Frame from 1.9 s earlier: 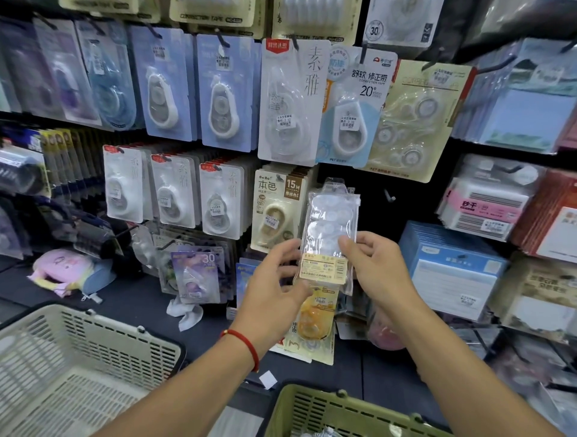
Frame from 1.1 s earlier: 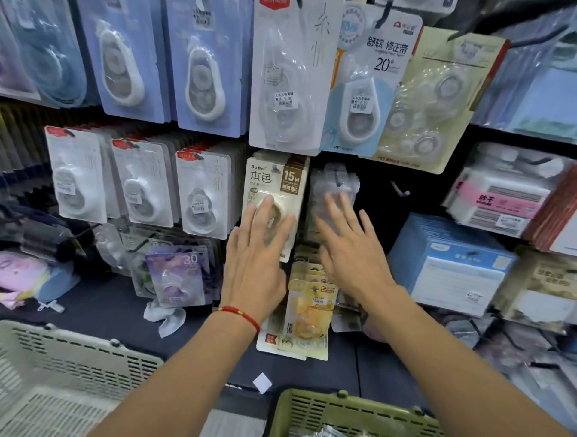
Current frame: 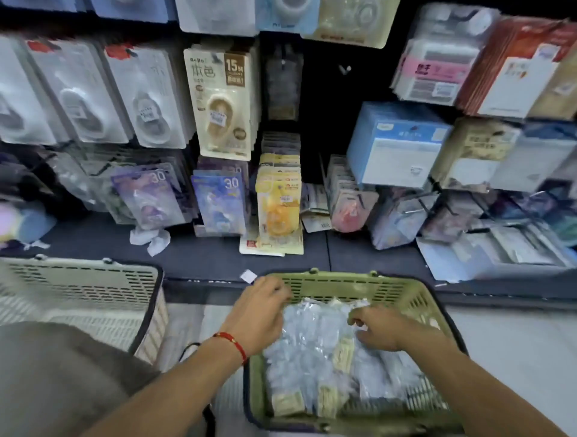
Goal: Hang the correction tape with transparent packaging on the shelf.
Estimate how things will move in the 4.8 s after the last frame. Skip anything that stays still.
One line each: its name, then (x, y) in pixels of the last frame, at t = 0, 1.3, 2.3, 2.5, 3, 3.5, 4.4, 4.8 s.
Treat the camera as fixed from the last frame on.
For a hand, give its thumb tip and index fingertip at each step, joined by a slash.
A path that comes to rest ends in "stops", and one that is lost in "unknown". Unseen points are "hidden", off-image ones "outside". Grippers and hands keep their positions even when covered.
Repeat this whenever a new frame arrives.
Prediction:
clear correction tape pack: hidden hidden hidden (325, 333) (352, 312) (321, 242) (291, 117) (284, 119)
clear correction tape pack: hidden (326, 332) (288, 321) (277, 319) (283, 331) (287, 260) (213, 134) (212, 135)
clear correction tape pack: hidden (284, 341) (267, 304) (268, 314) (272, 329) (273, 261) (186, 130) (184, 131)
left hand: (273, 309)/(288, 295) (284, 337)/(283, 323) (285, 313)/(273, 297) (281, 316)/(270, 304) (278, 308)/(270, 309) (309, 275)/(284, 250) (216, 128)/(179, 113) (216, 132)/(177, 116)
right hand: (355, 329)/(349, 318) (335, 346)/(341, 308) (312, 320)/(319, 345) (332, 347)/(337, 319) (352, 324)/(356, 314) (316, 258)/(319, 256) (296, 126)/(299, 141) (293, 139)/(308, 129)

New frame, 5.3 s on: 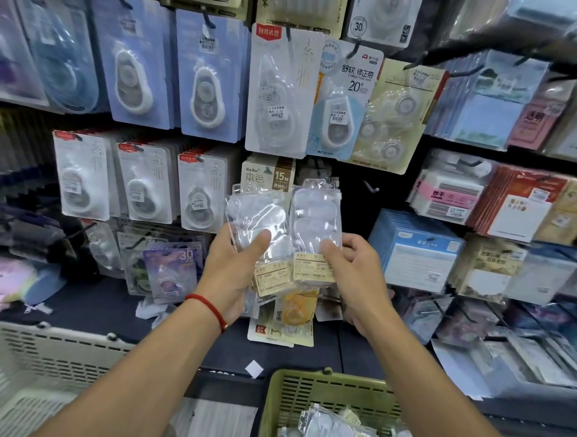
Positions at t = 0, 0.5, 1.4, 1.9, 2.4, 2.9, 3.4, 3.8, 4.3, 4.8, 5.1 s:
clear correction tape pack: (316, 232) (321, 227) (320, 225) (313, 216) hidden hidden hidden hidden hidden hidden hidden
clear correction tape pack: (261, 241) (248, 237) (248, 238) (262, 240) (317, 227) (317, 223) (315, 197) (312, 187) (307, 195) stops
left hand: (269, 234)/(259, 222) (253, 226)/(243, 216) (256, 240)/(249, 220) (266, 243)/(261, 229) (295, 267)/(290, 224) (279, 252)/(280, 218) (261, 250)/(275, 203) (268, 243)/(280, 202) (264, 253)/(271, 209) outside outside
right hand: (322, 239)/(324, 240) (333, 226)/(336, 226) (331, 232)/(329, 234) (316, 239)/(320, 231) (325, 232)/(324, 251) (330, 237)/(337, 230) (311, 240)/(307, 203) (307, 230)/(306, 197) (327, 278)/(320, 277) outside outside

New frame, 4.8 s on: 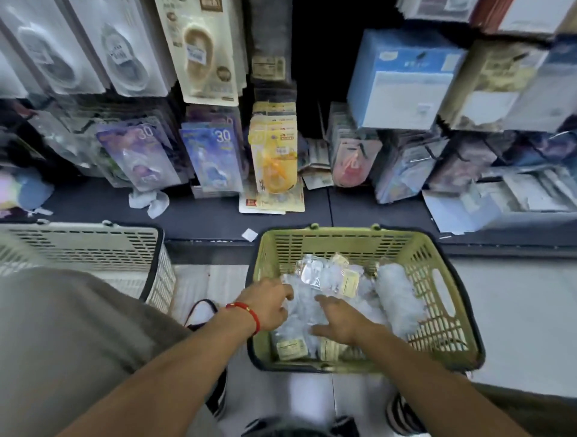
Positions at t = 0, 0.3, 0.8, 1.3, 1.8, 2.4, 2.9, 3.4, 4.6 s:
clear correction tape pack: hidden hidden (330, 285) (341, 266) (333, 243) (329, 218) (299, 120) (268, 56) (271, 46)
clear correction tape pack: hidden hidden (308, 261) (278, 248) (291, 233) (292, 217) (282, 116) (190, 71) (195, 74)
clear correction tape pack: hidden hidden (313, 304) (305, 279) (305, 264) (290, 236) (280, 126) (178, 64) (186, 73)
left hand: (282, 307)/(289, 295) (276, 300)/(285, 287) (316, 283)/(303, 270) (287, 267)/(269, 246) (293, 260)/(287, 237) (287, 248)/(270, 193) (276, 80)/(276, 92) (183, 43)/(157, 29) (188, 50)/(164, 43)
right hand: (308, 328)/(319, 297) (295, 327)/(313, 300) (321, 275)/(325, 270) (352, 252)/(347, 249) (347, 225)/(338, 222) (336, 190)/(327, 188) (322, 78)/(310, 84) (285, 5)/(285, 5) (285, 46)/(281, 38)

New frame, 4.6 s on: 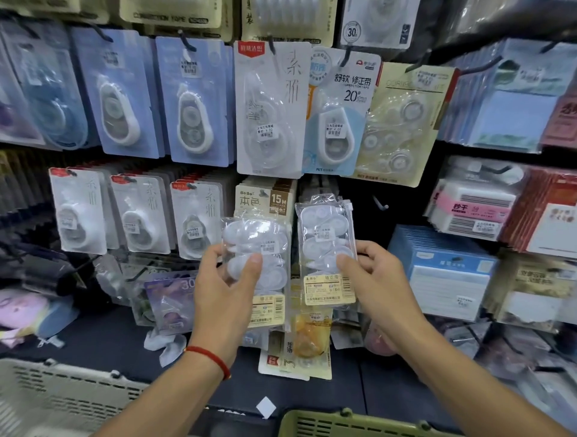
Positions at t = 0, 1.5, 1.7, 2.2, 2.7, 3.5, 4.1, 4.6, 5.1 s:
clear correction tape pack: (258, 268) (323, 254) (324, 250) (326, 221) hidden hidden hidden hidden hidden
clear correction tape pack: (251, 268) (255, 265) (251, 263) (288, 265) (322, 252) (318, 227) (314, 229) stops
left hand: (257, 251)/(239, 246) (256, 264)/(243, 240) (250, 263)/(239, 240) (282, 276)/(266, 243) (298, 286)/(294, 245) (271, 291)/(281, 239) (273, 310)/(285, 269) outside outside
right hand: (338, 252)/(335, 246) (339, 244)/(334, 258) (340, 242)/(332, 249) (318, 265)/(318, 261) (339, 248)/(329, 255) (313, 278)/(304, 241) (343, 284)/(333, 269) outside outside

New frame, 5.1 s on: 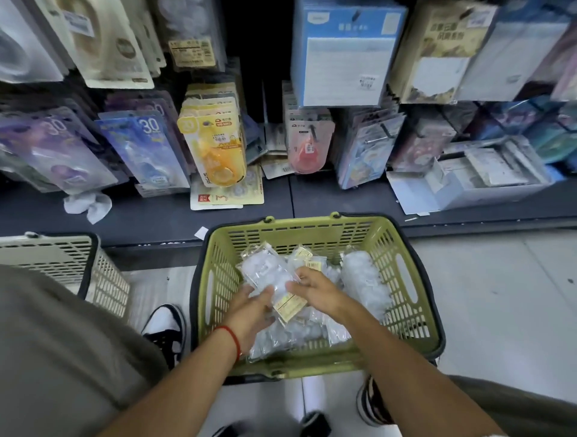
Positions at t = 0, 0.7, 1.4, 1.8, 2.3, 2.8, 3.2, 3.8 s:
clear correction tape pack: hidden hidden (356, 279) (304, 246) (218, 123) (178, 16) (164, 24) (175, 18)
clear correction tape pack: (362, 279) (355, 272) (271, 297) (268, 270) (148, 130) (54, 52) (13, 33) (16, 29)
clear correction tape pack: (273, 282) (276, 301) (262, 303) (260, 272) (158, 137) (52, 62) (11, 44) (11, 40)
left hand: (274, 289)/(265, 284) (275, 291)/(264, 285) (277, 297)/(252, 283) (274, 265)/(268, 258) (158, 106)/(159, 97) (77, 54)/(7, 14) (47, 40)/outside (60, 44)/outside
right hand: (285, 281)/(285, 286) (374, 276)/(369, 266) (361, 292)/(370, 293) (325, 269)/(311, 258) (216, 136)/(235, 114) (189, 31)/outside (166, 25)/outside (176, 10)/outside

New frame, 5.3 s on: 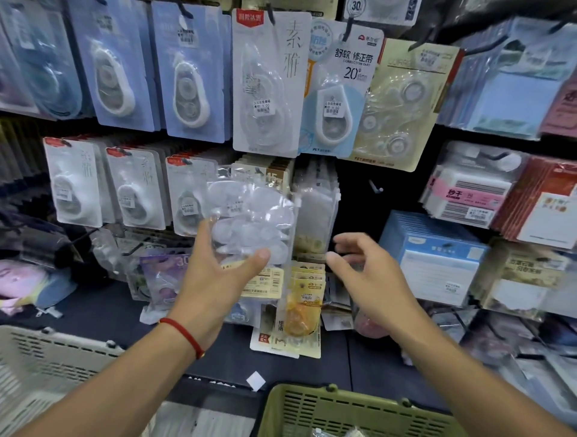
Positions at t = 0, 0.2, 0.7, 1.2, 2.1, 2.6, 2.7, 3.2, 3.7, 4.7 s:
clear correction tape pack: (266, 241) (296, 255) (310, 234) (312, 218) hidden hidden hidden hidden hidden hidden
clear correction tape pack: (234, 234) (258, 239) (246, 236) (251, 237) (313, 223) (312, 213) (308, 223) stops
left hand: (274, 252)/(242, 218) (298, 265)/(270, 232) (262, 260)/(242, 222) (253, 253)/(251, 233) (272, 266)/(277, 231) (263, 270)/(275, 216) (261, 274)/(274, 225) outside outside outside
right hand: (326, 253)/(331, 240) (303, 265)/(301, 263) (327, 241)/(322, 242) (323, 244)/(328, 238) (326, 258)/(334, 230) (315, 262)/(298, 221) (317, 263)/(301, 230) outside outside outside

